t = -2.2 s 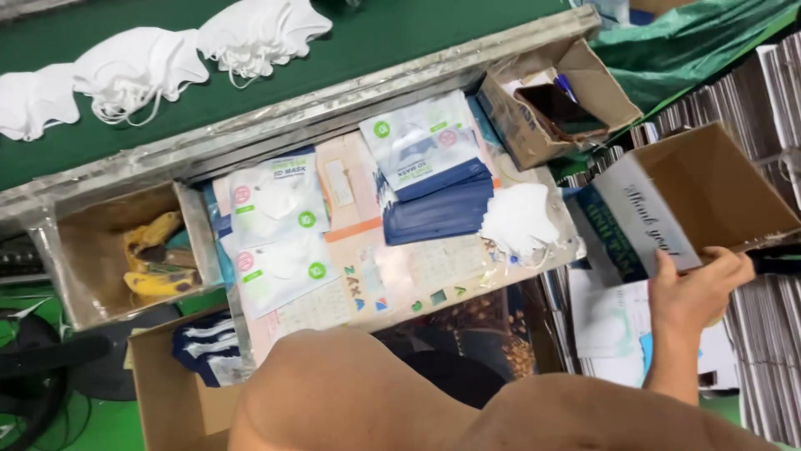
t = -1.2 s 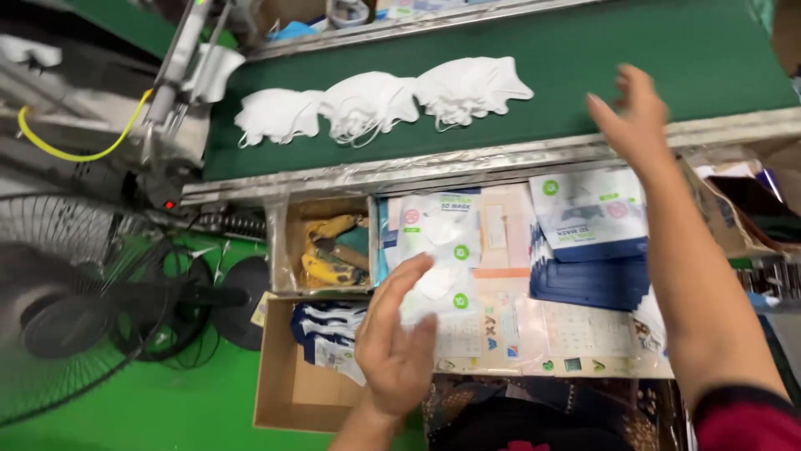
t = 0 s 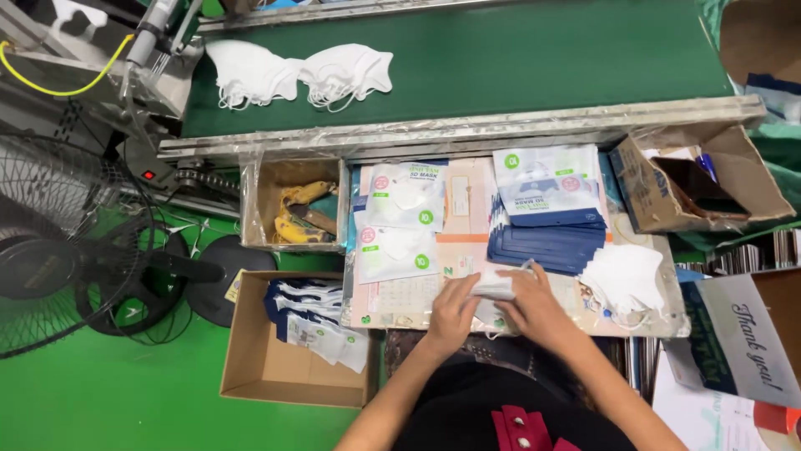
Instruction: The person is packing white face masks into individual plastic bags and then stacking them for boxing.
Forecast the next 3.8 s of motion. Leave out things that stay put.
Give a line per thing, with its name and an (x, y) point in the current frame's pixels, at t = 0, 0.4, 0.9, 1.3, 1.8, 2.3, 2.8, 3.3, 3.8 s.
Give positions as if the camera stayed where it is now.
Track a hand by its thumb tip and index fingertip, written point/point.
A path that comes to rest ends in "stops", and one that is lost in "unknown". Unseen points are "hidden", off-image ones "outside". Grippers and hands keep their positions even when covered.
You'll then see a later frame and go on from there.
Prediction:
stack of white masks: (496, 288) (485, 303) (572, 312) (675, 298) (634, 268) (628, 263) (572, 241) (583, 242) hidden
white and blue plastic mask bag: (548, 185) (548, 185) (548, 185) (553, 182) (563, 184) (600, 202) (561, 214) (593, 237) (609, 288)
left hand: (474, 303)/(476, 279) (478, 310)/(472, 282) (543, 280)/(552, 272) (538, 234)/(535, 228) (551, 213)/(550, 211) (588, 275)/(577, 278) (559, 264)/(563, 248) (587, 295)/(592, 277) (559, 302)/(559, 288)
right hand: (501, 307)/(500, 273) (495, 313)/(495, 285) (591, 333)/(578, 298) (679, 284)/(678, 274) (661, 256)/(654, 242) (634, 244)/(643, 229) (593, 274)/(594, 251) (590, 303)/(582, 272) (642, 307)/(645, 297)

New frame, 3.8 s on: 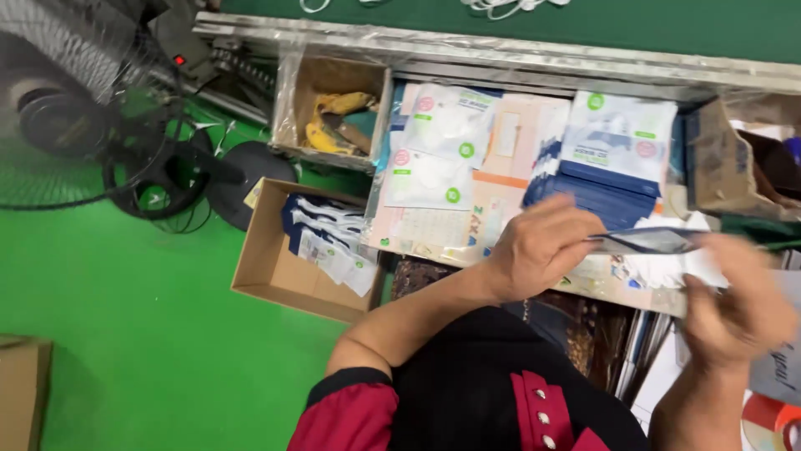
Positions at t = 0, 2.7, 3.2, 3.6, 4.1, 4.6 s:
stack of white masks: (507, 5) (507, 5) (507, 5) outside (505, 0) (582, 189)
white and blue plastic mask bag: (645, 244) (446, 145) stops
right hand: (672, 271)/(679, 260) (534, 190)/(551, 152) (596, 82)/(599, 57) outside (532, 33)/(535, 14) (566, 224)/(612, 169)

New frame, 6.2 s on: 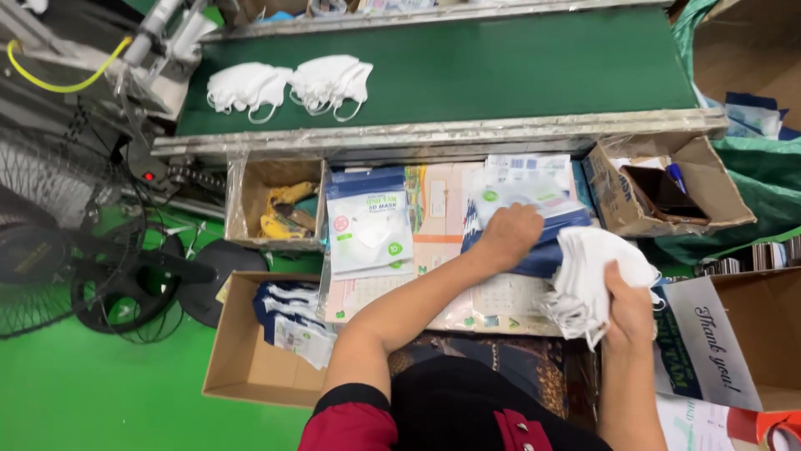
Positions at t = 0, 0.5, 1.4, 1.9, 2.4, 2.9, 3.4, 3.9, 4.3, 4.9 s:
stack of white masks: (596, 278) (543, 344) (460, 279) hidden hidden hidden hidden hidden hidden hidden
stack of white masks: (330, 83) (330, 83) (330, 83) (330, 83) (330, 83) (330, 83) (415, 108) (430, 254) (451, 293) (592, 306)
white and blue plastic mask bag: (526, 200) (513, 231) (506, 232) (566, 286) (503, 289) (374, 215) stops
left hand: (529, 235)/(532, 231) (538, 298)/(531, 296) (508, 292)/(510, 272) (531, 322)/(506, 276) (459, 299)/(453, 287) (362, 225)/(319, 196) (369, 220)/(331, 196) (427, 279)/(419, 246) (452, 310)/(438, 275) (513, 244)/(512, 242)
right hand: (615, 261)/(614, 249) (569, 264)/(579, 247) (515, 311)/(511, 285) (567, 300)/(562, 293) (541, 260)/(546, 266) (467, 60)/(478, 50) (426, 112)/(436, 102) (447, 274)/(447, 230) (466, 304)/(464, 281) (636, 301)/(636, 297)

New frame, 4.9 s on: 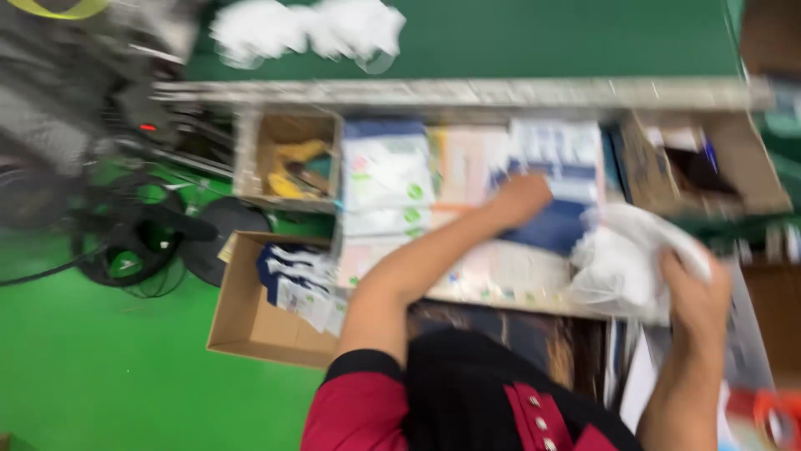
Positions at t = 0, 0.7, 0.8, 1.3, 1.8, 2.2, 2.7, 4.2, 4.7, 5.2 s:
stack of white masks: (636, 261) (643, 233) (650, 228) (735, 236) (738, 240) (723, 232) (707, 233) (618, 241) (565, 239) (497, 234)
white and blue plastic mask bag: (556, 157) (556, 157) (556, 157) (556, 157) (556, 157) (556, 157) (568, 145) (518, 177) (560, 182) (521, 189)
left hand: (540, 194)/(538, 192) (549, 177)/(548, 179) (551, 179)/(550, 180) (563, 181)/(562, 184) (547, 197)/(543, 184) (544, 198)/(541, 192) (543, 195)/(541, 196) (496, 216)/(495, 216) (538, 237)/(531, 238) (499, 238)/(498, 220)
right hand: (670, 259)/(669, 255) (682, 228)/(685, 213) (685, 226)/(689, 211) (744, 252)/(752, 239) (752, 258)/(756, 244) (737, 251)/(742, 238) (722, 250)/(726, 238) (627, 250)/(635, 238) (587, 234)/(589, 228) (556, 231)/(568, 219)

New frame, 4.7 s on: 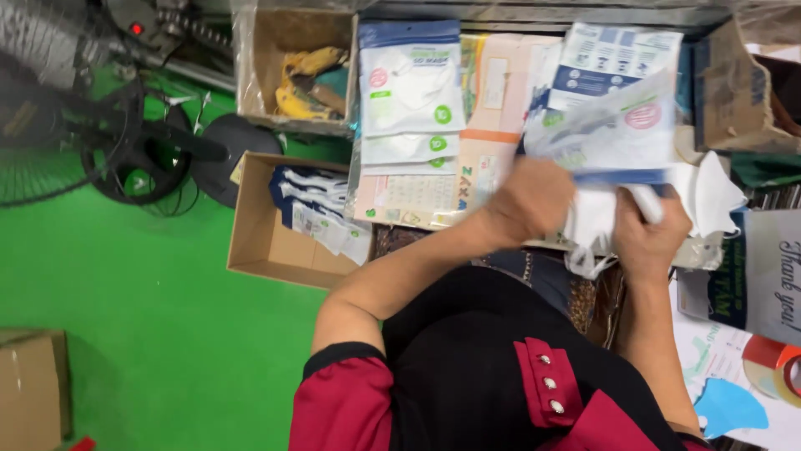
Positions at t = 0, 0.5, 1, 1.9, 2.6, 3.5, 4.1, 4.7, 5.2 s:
stack of white masks: (607, 219) (555, 203) (537, 151) hidden hidden hidden hidden hidden hidden
white and blue plastic mask bag: (603, 135) (553, 142) (535, 124) (520, 200) (391, 50) stops
white and blue plastic mask bag: hidden hidden hidden hidden hidden hidden (530, 80) (538, 84) (553, 83)
stack of empty plastic mask bags: (607, 78) (607, 78) (607, 78) (607, 78) (590, 94) (590, 87) (508, 78) (516, 86) (532, 90)
left hand: (568, 199)/(560, 200) (522, 201)/(522, 179) (527, 186)/(527, 172) (483, 193)/(484, 178) (535, 107)/(516, 70) (582, 146)/(581, 96) (478, 100)/(477, 88) (488, 132)/(486, 105) (503, 125)/(498, 114)
right hand: (626, 192)/(629, 185) (589, 189)/(605, 175) (543, 220)/(540, 195) (580, 190)/(576, 186) (598, 112)/(638, 93) (604, 117)/(627, 74) (513, 137)/(523, 103) (515, 139)/(515, 129) (542, 124)/(545, 114)

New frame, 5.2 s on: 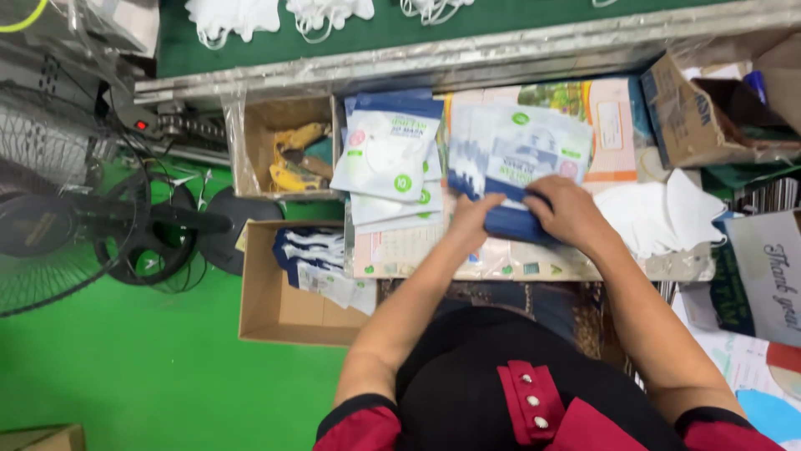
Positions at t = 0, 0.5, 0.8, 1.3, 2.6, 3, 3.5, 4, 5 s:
stack of white masks: hidden outside outside (518, 185) (593, 201) (590, 222) (524, 218) (552, 201) hidden
stack of white masks: (436, 8) (436, 8) (436, 8) (436, 8) (436, 8) (436, 8) (436, 8) (436, 8) outside
white and blue plastic mask bag: (538, 153) (530, 138) (530, 117) (535, 110) (539, 114) (555, 139) (508, 159) (561, 192) (370, 173)
stack of empty plastic mask bags: (518, 169) (510, 140) (509, 124) (506, 131) stops
left hand: (497, 192)/(491, 180) (500, 216)/(525, 181) (526, 189)/(530, 134) (494, 213)/(487, 169) (519, 145)/(516, 144) (555, 204)/(544, 209) (520, 208)/(514, 190) (554, 241)/(557, 231) (361, 169)/(330, 144)
right hand: (533, 192)/(535, 182) outside outside (526, 215)/(540, 142) (607, 188)/(608, 166) (596, 184)/(604, 170) (562, 221)/(571, 186) (562, 242)/(556, 213) outside

